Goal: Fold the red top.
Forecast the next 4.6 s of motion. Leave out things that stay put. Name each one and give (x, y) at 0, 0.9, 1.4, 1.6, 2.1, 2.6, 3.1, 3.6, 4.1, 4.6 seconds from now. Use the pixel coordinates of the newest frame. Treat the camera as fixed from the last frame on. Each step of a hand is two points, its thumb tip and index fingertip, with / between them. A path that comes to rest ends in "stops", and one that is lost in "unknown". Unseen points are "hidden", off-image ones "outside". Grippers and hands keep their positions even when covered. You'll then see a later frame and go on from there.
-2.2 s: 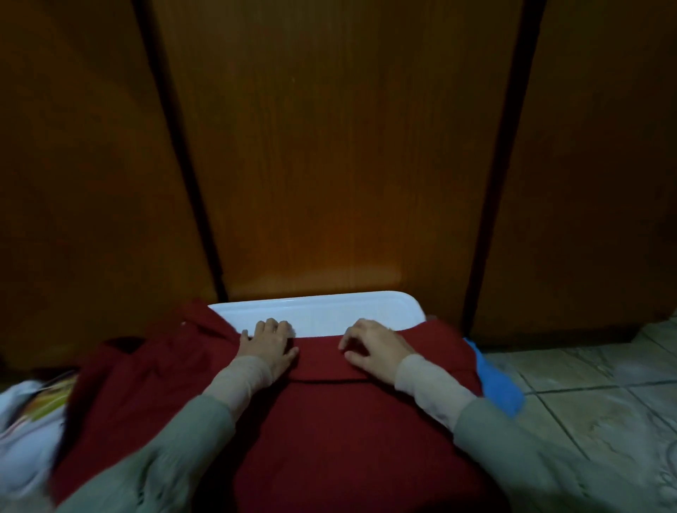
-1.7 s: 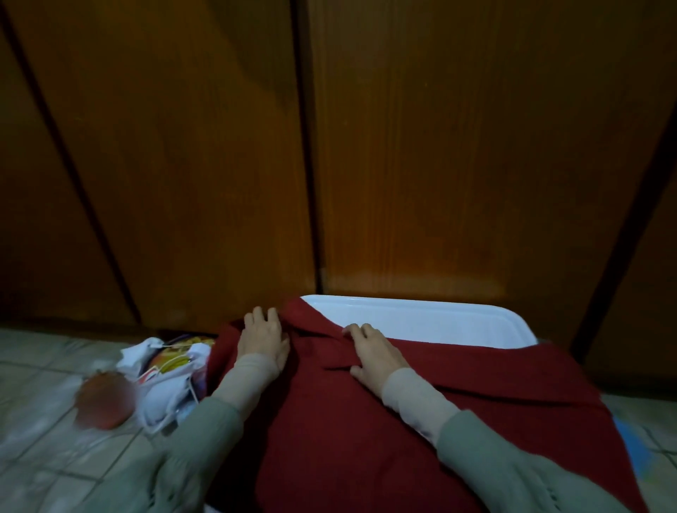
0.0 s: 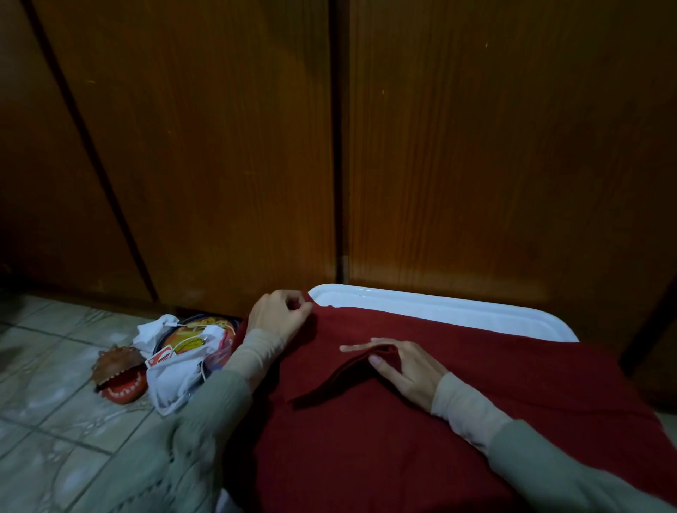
red polo shirt: (423, 413) (433, 420) (431, 415) (431, 414) (425, 417) (424, 414) (423, 413) (421, 415) (423, 418) (423, 399)
left hand: (309, 299)/(307, 316) (290, 292)/(282, 297) (322, 301)/(319, 285) (319, 308)/(323, 286) (339, 302)/(343, 332) (361, 323)/(355, 319) (307, 318)/(303, 291) (366, 337)/(369, 308) (399, 328)/(401, 311) (372, 306)/(373, 300)
right hand: (363, 355)/(341, 346) (363, 378)/(344, 358) (365, 392)/(339, 358) (362, 392)/(337, 353) (364, 331)/(374, 349) (363, 330)/(390, 331) (384, 321)/(408, 302) (415, 352)/(409, 317) (519, 347)/(512, 326) (533, 329)/(528, 314)

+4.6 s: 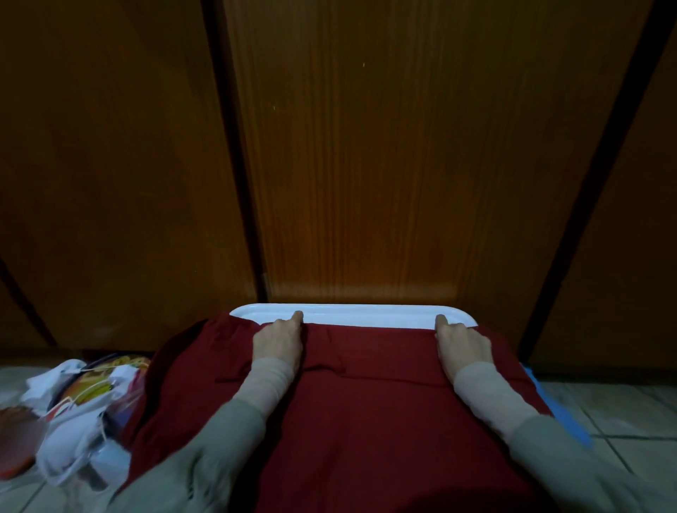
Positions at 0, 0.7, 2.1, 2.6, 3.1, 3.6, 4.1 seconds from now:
red polo shirt: (349, 410) (348, 388) (348, 392) (354, 366) (350, 349) (326, 353) (349, 351)
left hand: (293, 323)/(295, 316) (312, 342)/(303, 307) (326, 453)/(369, 407) (332, 359)/(324, 364) (346, 328)/(334, 326) (466, 355)/(475, 329) (520, 353)/(528, 341)
right hand: (443, 326)/(439, 312) (413, 334)/(417, 306) (503, 475)/(434, 447) (523, 375)/(508, 372) (503, 328)/(519, 341) (509, 352)/(509, 367) (553, 371)/(541, 366)

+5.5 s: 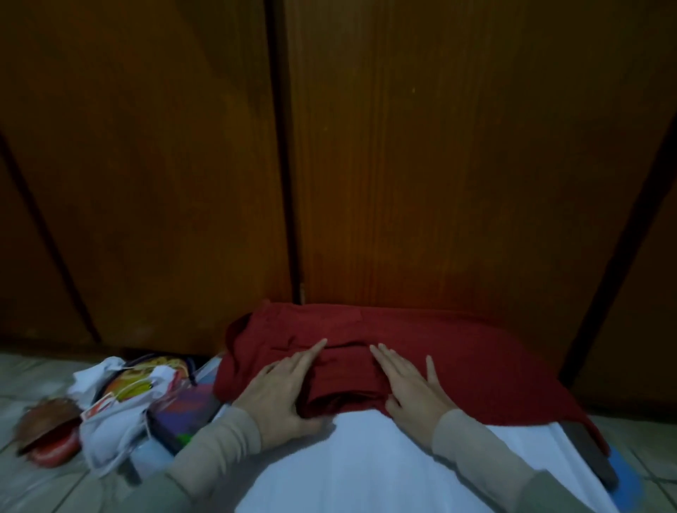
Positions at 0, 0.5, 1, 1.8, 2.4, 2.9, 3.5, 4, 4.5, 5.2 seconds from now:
left hand: (333, 424)/(330, 334) (281, 361)/(281, 364) (276, 328)/(270, 336) (268, 408)/(272, 337) (261, 391)/(249, 394) (311, 381)/(333, 372) (282, 340)/(276, 338) (283, 344)/(267, 311) (273, 356)/(278, 327) (325, 367)/(329, 339)
right hand: (389, 392)/(372, 336) (349, 330)/(342, 326) (344, 322)/(362, 316) (337, 369)/(343, 339) (396, 411)/(367, 403) (358, 343)/(375, 321) (374, 371)/(344, 358) (372, 366)/(350, 348) (383, 376)/(358, 359) (354, 379)/(336, 346)

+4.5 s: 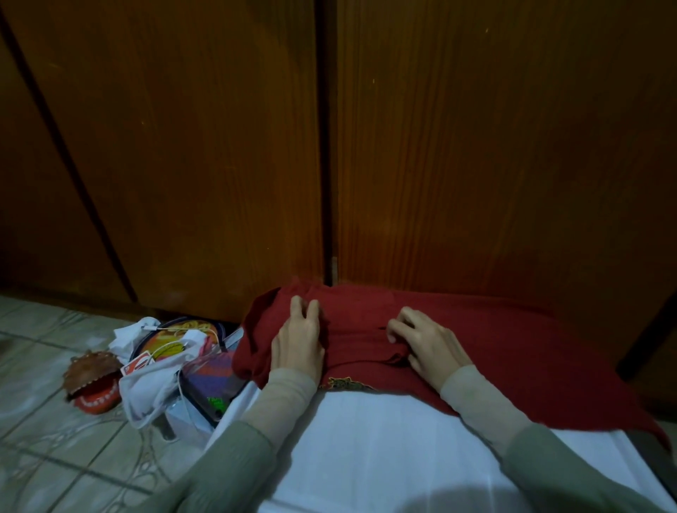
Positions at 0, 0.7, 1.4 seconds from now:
red polo shirt: (434, 354) (430, 353) (412, 355)
left hand: (305, 330)/(311, 301) (358, 346)/(364, 317) (455, 358)/(447, 327)
right hand: (419, 360)/(394, 340) (392, 362)/(371, 325) (514, 366)/(513, 328)

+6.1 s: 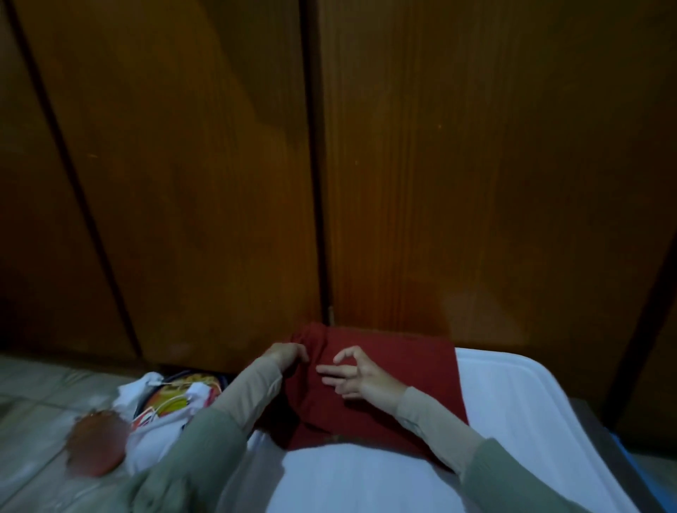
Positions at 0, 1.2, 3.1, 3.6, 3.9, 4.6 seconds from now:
red polo shirt: (365, 388) (353, 391) (396, 409) (402, 403) (406, 392) (407, 392)
left hand: (314, 352)/(309, 349) (324, 378)/(318, 348) (349, 387)/(344, 383) (340, 381)/(339, 393) (340, 353)/(343, 357) (366, 348)/(349, 330)
right hand: (338, 388)/(337, 365) (373, 373)/(372, 347) (444, 402)/(449, 434) (463, 386)/(454, 386) (461, 363)/(459, 375) (436, 354)/(441, 345)

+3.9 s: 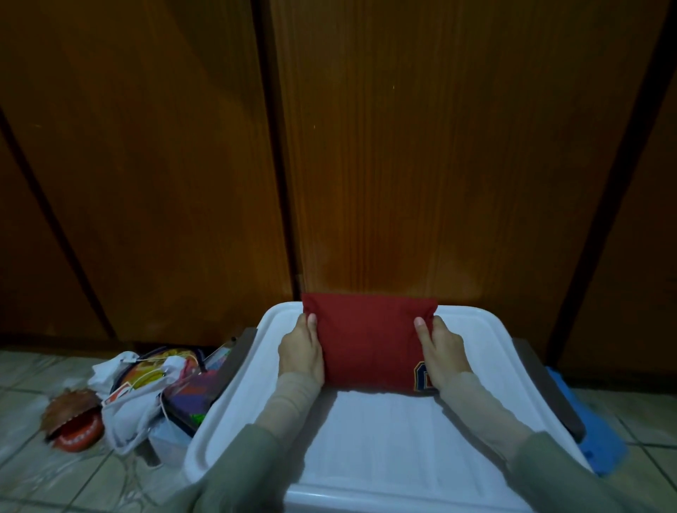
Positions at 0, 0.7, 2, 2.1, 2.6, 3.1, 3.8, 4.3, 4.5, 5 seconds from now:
red polo shirt: (370, 343) (371, 343) (368, 347) (368, 346) (389, 296) (359, 346) (364, 349) (365, 350) (368, 350) (426, 367)
left hand: (307, 311)/(311, 316) (331, 305)/(317, 292) (436, 370)/(425, 321) (437, 352)/(421, 324) (344, 257)/(357, 255) (284, 315)/(289, 317) (296, 310)/(294, 318) (305, 309)/(298, 332) (317, 319)/(298, 327) (398, 333)/(366, 304)
right hand: (418, 313)/(419, 326) (396, 307)/(402, 300) (455, 318)/(446, 311) (458, 322)/(449, 316) (413, 327)/(422, 302) (389, 334)/(400, 308) (416, 313)/(422, 309) (406, 311)/(408, 328) (391, 321)/(408, 308) (457, 331)/(489, 304)

